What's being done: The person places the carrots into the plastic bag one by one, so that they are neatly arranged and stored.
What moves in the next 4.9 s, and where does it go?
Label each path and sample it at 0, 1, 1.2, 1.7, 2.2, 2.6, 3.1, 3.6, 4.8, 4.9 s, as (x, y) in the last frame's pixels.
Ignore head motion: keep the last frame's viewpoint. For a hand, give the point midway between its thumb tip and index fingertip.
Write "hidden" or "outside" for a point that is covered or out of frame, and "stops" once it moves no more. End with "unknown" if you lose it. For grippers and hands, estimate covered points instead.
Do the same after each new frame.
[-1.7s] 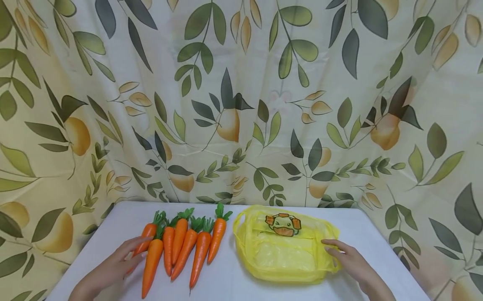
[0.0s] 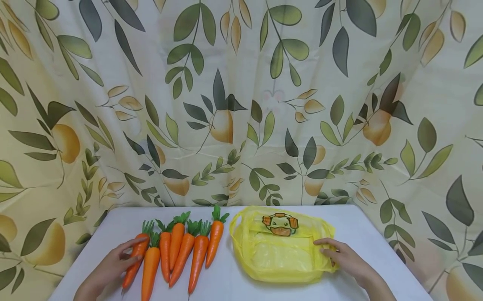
orange carrot: (137, 254) (136, 253) (136, 254) (135, 255) (144, 235) (152, 232) (170, 232) (190, 228) (229, 229) (231, 229)
left hand: (154, 247) (151, 246) (151, 246) (149, 246) (156, 229) (164, 225) (183, 224) (202, 220) (241, 220) (243, 220)

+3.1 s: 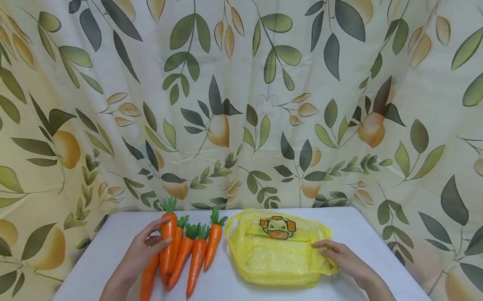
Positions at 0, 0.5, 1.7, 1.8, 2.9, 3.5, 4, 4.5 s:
orange carrot: (168, 235) (187, 230) (225, 231) (227, 231) (255, 236) (266, 243) (278, 245) (287, 246)
left hand: (180, 227) (199, 223) (237, 222) (239, 223) (267, 228) (278, 236) (291, 237) (299, 238)
right hand: (323, 246) (322, 247) (322, 248) (322, 248) (321, 249) (319, 250) (316, 250) (313, 249)

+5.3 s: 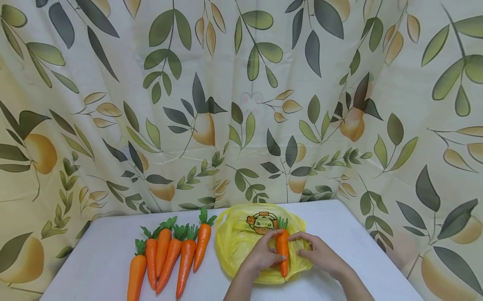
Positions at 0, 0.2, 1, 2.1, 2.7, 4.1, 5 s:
left hand: (293, 245) (293, 246) (293, 250) (293, 250) (294, 248) (256, 231) (213, 237)

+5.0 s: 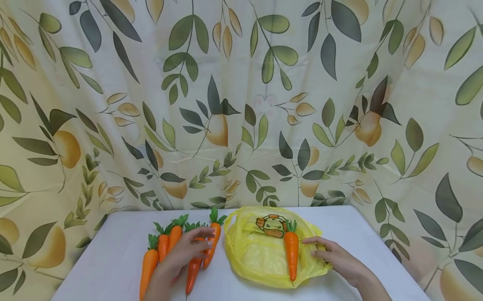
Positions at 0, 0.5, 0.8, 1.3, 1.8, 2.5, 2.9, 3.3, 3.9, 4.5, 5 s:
left hand: (223, 236) (192, 234) (178, 234) (148, 240) (144, 249) (156, 248) (162, 251) (164, 255) (165, 257) (164, 256) (163, 247)

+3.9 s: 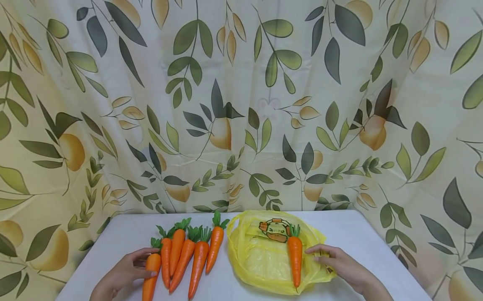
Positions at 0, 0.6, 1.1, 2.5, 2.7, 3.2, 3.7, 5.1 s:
light orange carrot: (151, 273) (150, 273) (150, 268) (185, 257) (190, 257) (200, 255) (216, 250) (252, 249)
left hand: (167, 261) (167, 260) (166, 250) (199, 237) (202, 238) (213, 235) (228, 232) (264, 231)

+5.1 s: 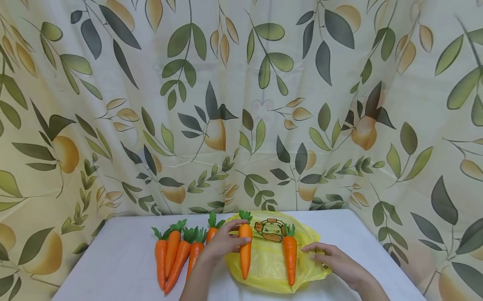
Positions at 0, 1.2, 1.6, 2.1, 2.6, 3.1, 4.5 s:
light orange carrot: (245, 247) (271, 248) (277, 250) (277, 251) stops
left hand: (259, 230) (284, 234) (289, 236) (289, 236) (289, 239) (287, 244) (256, 232)

